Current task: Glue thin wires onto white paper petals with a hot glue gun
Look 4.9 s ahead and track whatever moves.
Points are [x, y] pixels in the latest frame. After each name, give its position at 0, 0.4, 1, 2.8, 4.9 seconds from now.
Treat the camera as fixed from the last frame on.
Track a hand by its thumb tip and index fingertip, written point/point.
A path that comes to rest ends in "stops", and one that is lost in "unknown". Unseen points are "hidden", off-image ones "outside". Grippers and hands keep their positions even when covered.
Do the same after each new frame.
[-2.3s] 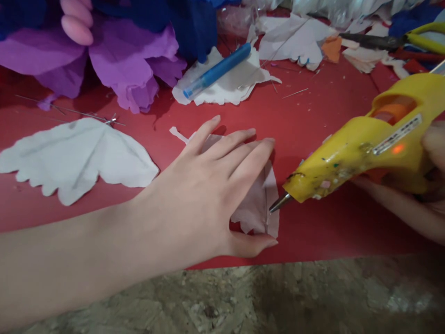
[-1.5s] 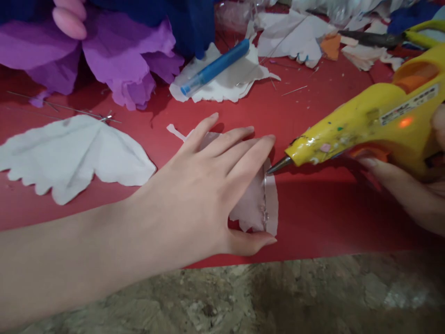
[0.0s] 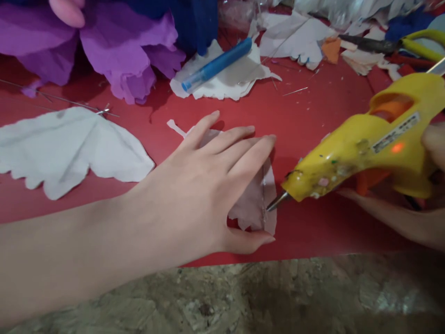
yellow hot glue gun: [375, 144] [379, 149] [375, 127] [382, 160] hidden
right hand: [334, 187]/[386, 177] [336, 194]/[396, 182] [334, 176]/[373, 154] [339, 199]/[399, 184] unknown

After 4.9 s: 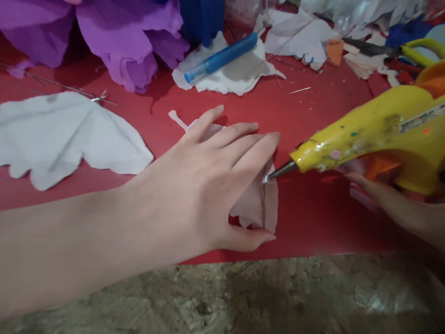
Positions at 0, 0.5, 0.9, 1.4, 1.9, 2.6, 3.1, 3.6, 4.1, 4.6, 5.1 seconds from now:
yellow hot glue gun: hidden hidden hidden [398, 113] [366, 141] [404, 100] [409, 113] stops
white paper petal: [232, 71] [232, 71] [232, 71] [232, 71] [232, 71] [232, 71] [232, 71] [232, 71] [270, 39] [272, 16] hidden
left hand: [276, 227]/[278, 150] [280, 221]/[279, 149] [272, 228]/[275, 159] [270, 225]/[274, 151] [266, 229]/[278, 144] [265, 250]/[278, 142] [233, 111]/[227, 94] [217, 86]/[223, 84] [246, 73]/[229, 97] unknown

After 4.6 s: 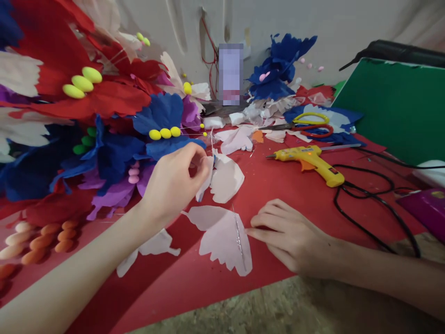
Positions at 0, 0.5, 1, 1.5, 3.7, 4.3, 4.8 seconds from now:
white paper petal: [204, 178] [225, 174] [229, 222] [224, 235] [232, 235] [232, 234] [234, 239]
left hand: [206, 160]/[205, 165] [201, 158]/[203, 162] [195, 217]/[222, 195] [200, 236]/[215, 245] [210, 244]/[225, 250] [204, 238]/[221, 251] [215, 266]/[241, 246]
right hand: [262, 233]/[247, 236] [257, 201]/[246, 194] [231, 213]/[236, 214] [217, 213]/[220, 217] [223, 212]/[223, 212] stops

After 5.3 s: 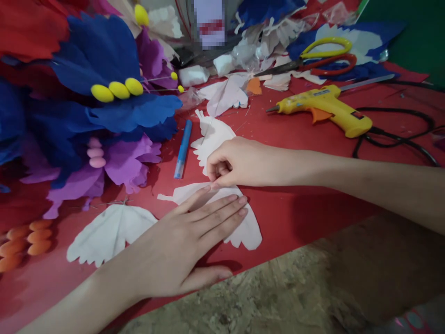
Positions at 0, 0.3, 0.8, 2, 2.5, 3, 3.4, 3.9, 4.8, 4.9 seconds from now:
white paper petal: [236, 218] [236, 218] [224, 214] [226, 229] [207, 226] [210, 239] [216, 202] [209, 221] [201, 249] [204, 237]
left hand: [231, 273]/[250, 214] [231, 272]/[250, 218] [189, 211]/[211, 208] [186, 193]/[185, 217] [198, 211]/[199, 230] [195, 210]/[204, 208] [186, 206]/[194, 212] [192, 219]/[197, 240] [189, 207]/[197, 228] [191, 207]/[198, 225]
right hand: [216, 184]/[214, 184] [217, 181]/[214, 185] [226, 175]/[229, 175] [233, 195]/[234, 199] [204, 201]/[209, 192] [195, 208]/[204, 216] [183, 195]/[200, 199] [167, 185]/[195, 196] [173, 204]/[187, 209] [174, 193]/[191, 193]

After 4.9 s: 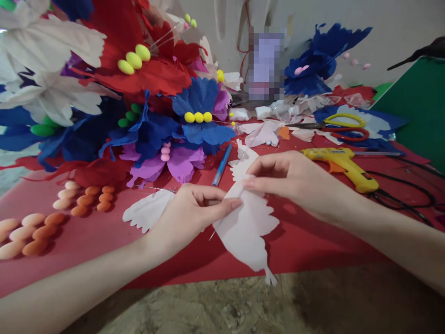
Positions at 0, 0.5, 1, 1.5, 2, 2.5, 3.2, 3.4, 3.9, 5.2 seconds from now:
white paper petal: [247, 225] [256, 191] [257, 197] [246, 235] [247, 226] [256, 237] stops
left hand: [241, 202]/[238, 218] [236, 197]/[236, 208] [240, 204]/[241, 210] [241, 213]/[240, 222] [236, 209]/[232, 216] [250, 203]/[246, 214] [232, 232]/[255, 231] [232, 232]/[254, 230] [233, 231]/[254, 231] [234, 233]/[251, 237]
right hand: [242, 188]/[249, 192] [261, 154]/[271, 161] [253, 178]/[264, 188] [253, 219]/[257, 223] [264, 159]/[262, 164] [249, 143]/[246, 146] [281, 214]/[274, 215] [281, 219]/[271, 221] [276, 215]/[268, 219] [276, 210]/[275, 214]

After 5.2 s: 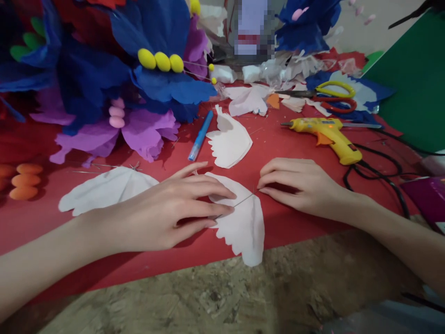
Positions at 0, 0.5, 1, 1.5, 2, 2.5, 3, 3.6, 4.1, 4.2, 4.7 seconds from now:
white paper petal: [241, 220] [241, 220] [241, 220] [247, 219] [307, 208] [262, 199] [254, 185] stops
thin metal wire: [238, 204] [240, 202] [241, 199] [256, 184] [256, 176] [210, 159] [218, 153] [216, 154] [207, 148] [204, 146] [200, 130]
white paper petal: [229, 140] [229, 140] [229, 140] [229, 140] [229, 140] [229, 140] [229, 140] [263, 127] [233, 120] [231, 123] [228, 131]
left hand: [213, 216]/[234, 218] [213, 213]/[235, 217] [213, 217]/[236, 215] [265, 180]/[260, 191] [240, 182]/[244, 189] [228, 144]/[224, 156] [229, 146]/[225, 156] [227, 147]/[225, 158] [221, 136]/[218, 143] [217, 133]/[215, 140] [212, 120]/[206, 132]
right hand: [262, 187]/[260, 191] [260, 184]/[260, 190] [261, 184]/[260, 186] [278, 178]/[267, 181] [303, 164]/[289, 170] [275, 215]/[252, 198] [275, 147]/[265, 141] [276, 143]/[280, 143] [241, 145]/[240, 131] [237, 144]/[236, 123] [222, 129]/[217, 130]

